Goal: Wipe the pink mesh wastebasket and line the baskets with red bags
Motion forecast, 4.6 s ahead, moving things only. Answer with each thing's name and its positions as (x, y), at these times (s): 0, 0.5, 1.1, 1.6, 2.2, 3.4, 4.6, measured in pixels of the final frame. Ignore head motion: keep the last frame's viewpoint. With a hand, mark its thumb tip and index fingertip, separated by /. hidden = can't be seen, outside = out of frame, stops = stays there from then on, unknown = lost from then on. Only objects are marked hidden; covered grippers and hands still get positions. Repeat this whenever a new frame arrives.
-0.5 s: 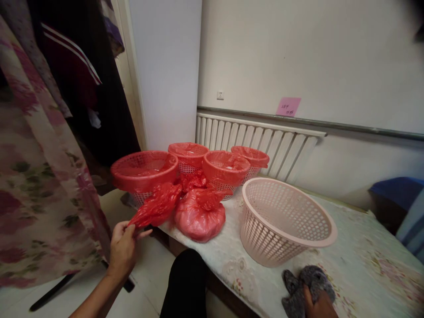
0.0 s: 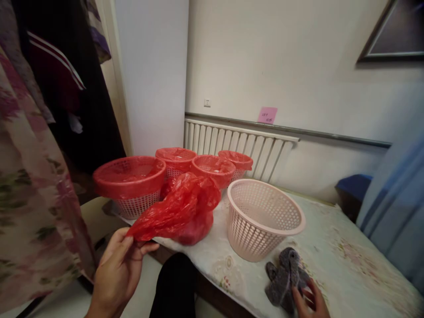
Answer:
gray cleaning cloth: (286, 280) (318, 280) stops
empty red plastic bag: (180, 208) (258, 296) outside outside outside (268, 285) (252, 289)
left hand: (136, 233)/(137, 232) (214, 282)/(213, 292) (216, 269)/(217, 263) (219, 269)/(228, 268) (215, 283)/(212, 265) (203, 270)/(206, 260) (201, 266)/(203, 254)
right hand: (293, 284)/(302, 277) (284, 302)/(290, 280) outside/(334, 313) outside outside outside outside

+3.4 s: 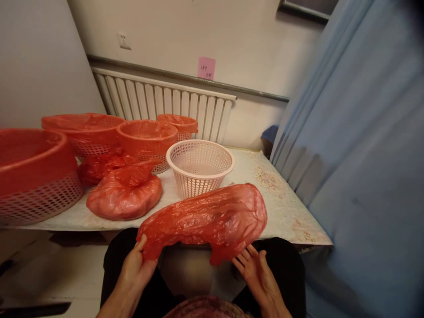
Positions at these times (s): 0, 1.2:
empty red plastic bag: (207, 221) (195, 230)
right hand: (262, 250)/(244, 241) (244, 249)/(245, 244)

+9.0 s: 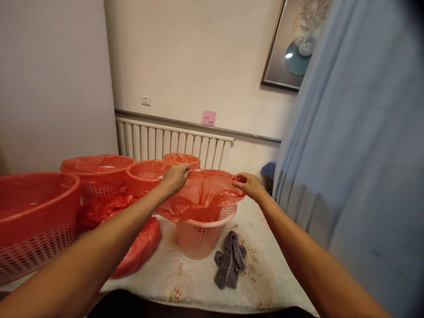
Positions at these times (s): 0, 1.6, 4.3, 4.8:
pink mesh wastebasket: (202, 225) (202, 225) (199, 245) (197, 244)
empty red plastic bag: (201, 196) (202, 210) (192, 233) (190, 229)
right hand: (234, 183)/(233, 180) (208, 195)/(209, 196) (222, 190)/(225, 196) (216, 192)/(218, 195)

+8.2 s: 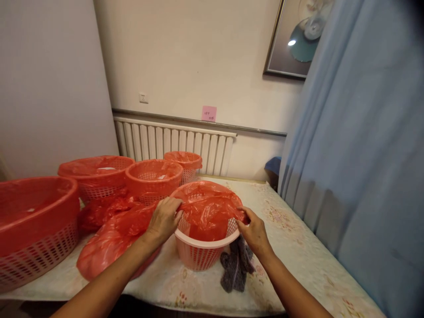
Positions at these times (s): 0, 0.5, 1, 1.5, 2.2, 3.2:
left hand: (179, 209)/(182, 208) (180, 220)/(182, 221) (188, 221)/(190, 225) (196, 235)/(189, 230) (185, 227)/(187, 229) (175, 243)/(179, 243)
right hand: (238, 220)/(236, 208) (238, 229)/(237, 222) (237, 231)/(236, 228) (235, 234)/(237, 236) (235, 237)/(234, 239) (233, 243)/(228, 245)

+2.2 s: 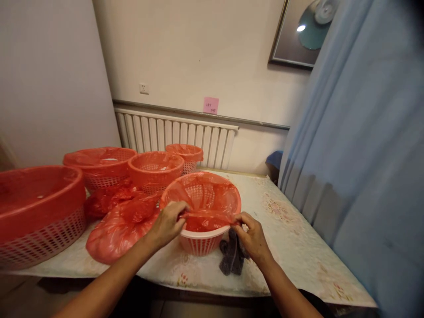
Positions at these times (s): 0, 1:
left hand: (185, 215)/(187, 216) (176, 229)/(180, 230)

